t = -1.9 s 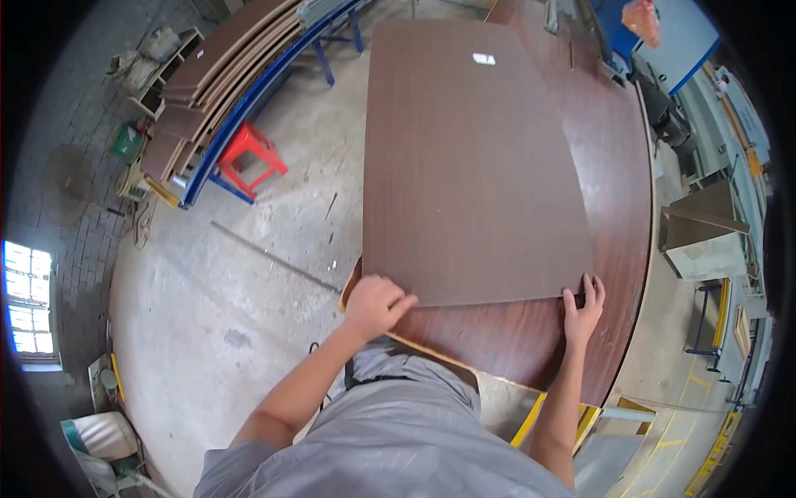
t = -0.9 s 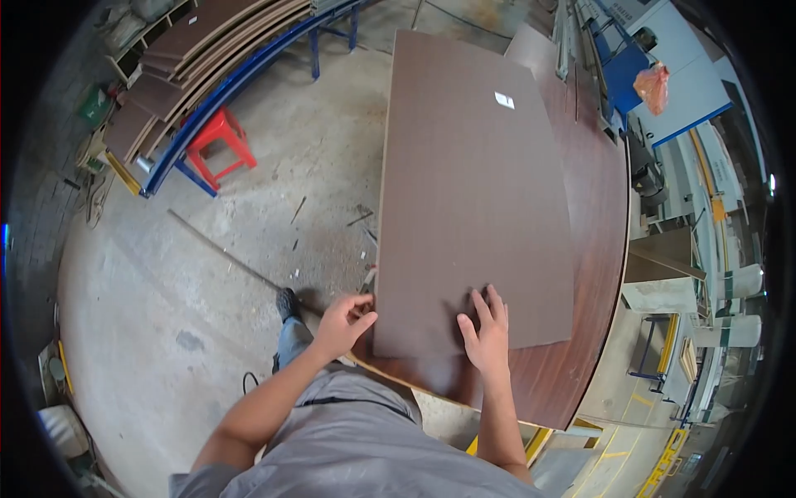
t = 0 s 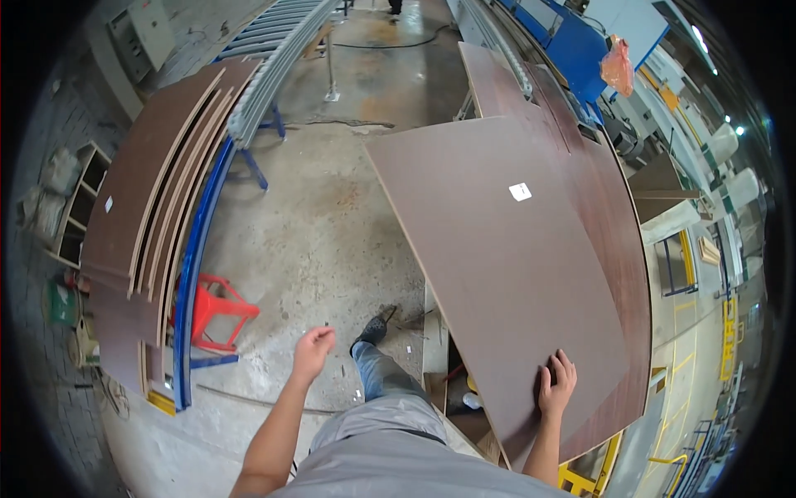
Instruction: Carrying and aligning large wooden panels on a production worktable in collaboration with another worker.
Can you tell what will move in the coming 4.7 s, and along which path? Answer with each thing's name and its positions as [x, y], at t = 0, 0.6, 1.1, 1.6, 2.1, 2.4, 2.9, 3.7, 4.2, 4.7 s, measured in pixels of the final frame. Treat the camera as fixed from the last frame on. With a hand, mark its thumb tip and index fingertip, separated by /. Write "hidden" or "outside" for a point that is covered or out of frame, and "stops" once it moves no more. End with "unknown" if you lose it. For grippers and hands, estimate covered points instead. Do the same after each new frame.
brown wooden panel with white label: [516, 261] [488, 234] [485, 198] [491, 194] [505, 195] [509, 193] [501, 205] [502, 206] [501, 207] [494, 198]
left hand: [332, 340]/[334, 337] [404, 138]/[399, 146] [410, 151]/[411, 157] [443, 140]/[439, 148] [464, 142]/[460, 148] [475, 142]/[470, 149] [483, 139]/[479, 146] [485, 134]/[487, 141] [462, 142]/[466, 147] [436, 142]/[441, 147]
right hand: [545, 371]/[554, 358] [509, 249]/[525, 243] [512, 243]/[527, 244] [511, 238]/[527, 241] [511, 237]/[529, 236] [509, 224]/[528, 229] [509, 237]/[526, 239] stops

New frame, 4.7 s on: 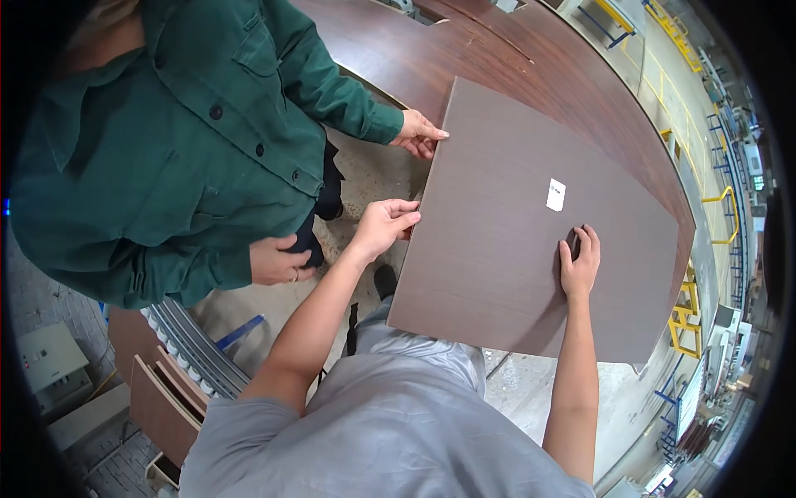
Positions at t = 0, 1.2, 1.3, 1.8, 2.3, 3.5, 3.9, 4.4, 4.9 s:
brown wooden panel with white label: [535, 230] [557, 246] [562, 249] [582, 253] [583, 253] [575, 254] [552, 238] [596, 263] [604, 270]
left hand: [417, 215]/[420, 205] [363, 343]/[365, 346] [381, 361]/[383, 363] [421, 362]/[417, 362] [418, 377]/[420, 378] [448, 370]/[443, 367] [510, 365]/[505, 357] [438, 417]/[440, 416] [457, 436]/[455, 432]
right hand: [565, 243]/[578, 231] [665, 294]/[661, 295] [661, 285]/[657, 287] [659, 285]/[656, 285] [660, 284]/[657, 286] [641, 323]/[648, 312] [654, 316]/[649, 313] [641, 325]/[638, 325] [641, 319]/[639, 317]

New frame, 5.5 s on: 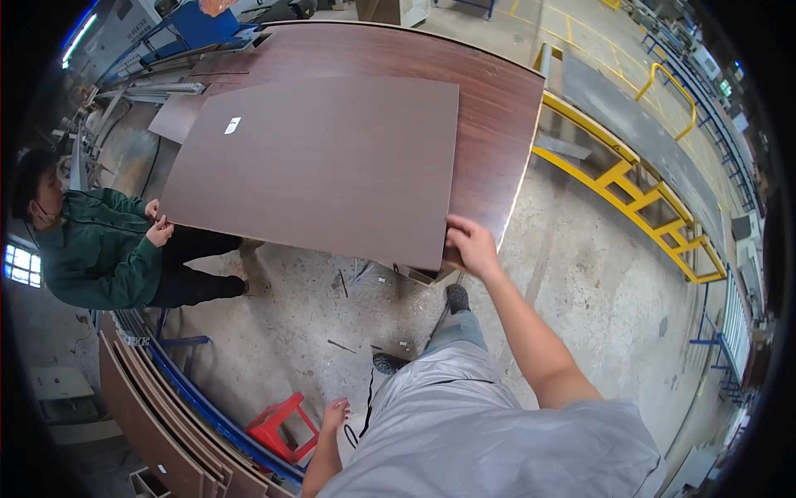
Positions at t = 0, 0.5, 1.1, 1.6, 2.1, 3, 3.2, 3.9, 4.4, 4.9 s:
brown wooden panel with white label: [317, 164] [337, 136] [311, 143] [315, 162] [319, 164] [319, 163] [318, 161] [316, 157] [252, 136] [252, 136]
left hand: [346, 400]/[347, 399] [391, 281]/[395, 274] [442, 267]/[401, 259] [413, 357]/[403, 360] [399, 329]/[398, 322] [416, 287]/[420, 283] [416, 284]/[418, 284] [392, 295]/[398, 289] [428, 369]/[431, 373] [423, 367]/[423, 368]
right hand: [451, 231]/[446, 219] [472, 105]/[464, 101] [454, 86]/[451, 89] [459, 89]/[455, 91] [459, 89]/[455, 93] [459, 107]/[464, 110] [461, 111]/[462, 114] [457, 120]/[457, 118] [456, 129]/[456, 129] [456, 127]/[456, 126]

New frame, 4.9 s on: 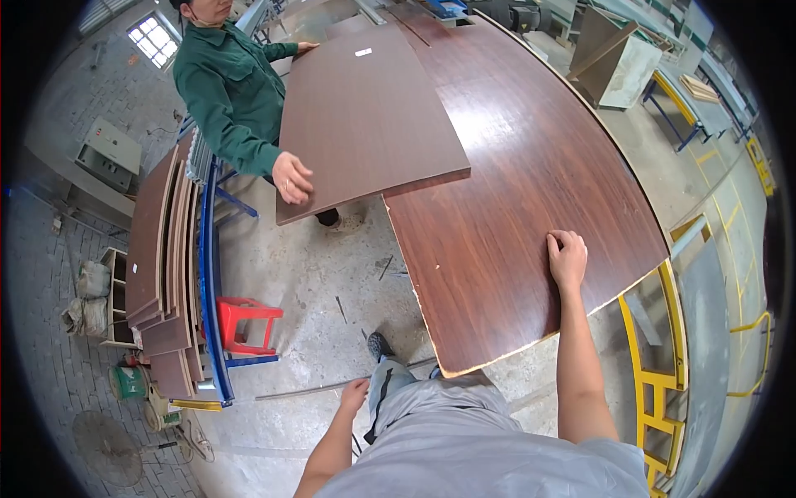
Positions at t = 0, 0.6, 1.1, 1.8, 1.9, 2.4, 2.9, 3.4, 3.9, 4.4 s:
left hand: [368, 383]/[368, 383] [379, 379]/[378, 378] [376, 388]/[374, 388] [378, 388]/[376, 386] [379, 388]/[376, 386] [378, 388]/[376, 386] [374, 385]/[373, 383] [342, 373]/[342, 373] [304, 359]/[306, 360] [314, 356]/[316, 357]
right hand: [552, 236]/[555, 235] [553, 236]/[555, 236] [554, 236]/[556, 234] [555, 235]/[556, 233] [555, 235]/[556, 234] [555, 235]/[556, 234] [555, 236]/[556, 234] [553, 247]/[557, 244] [513, 273]/[536, 261] [509, 277]/[532, 266]

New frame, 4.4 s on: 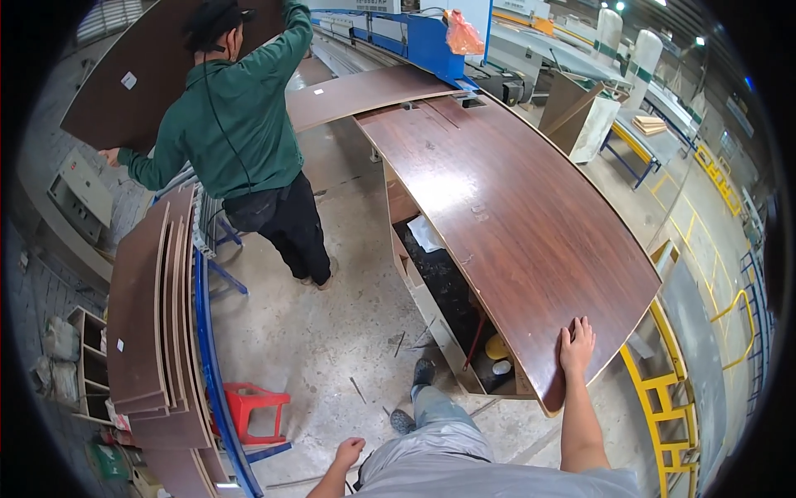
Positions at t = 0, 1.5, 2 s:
brown wooden panel with white label: [367, 93] [367, 93] [345, 90]
left hand: [364, 441]/[363, 442] [301, 188]/[305, 194] [319, 165]/[324, 175]
right hand: [565, 331]/[579, 319] [543, 284]/[559, 290] [388, 187]/[394, 195]

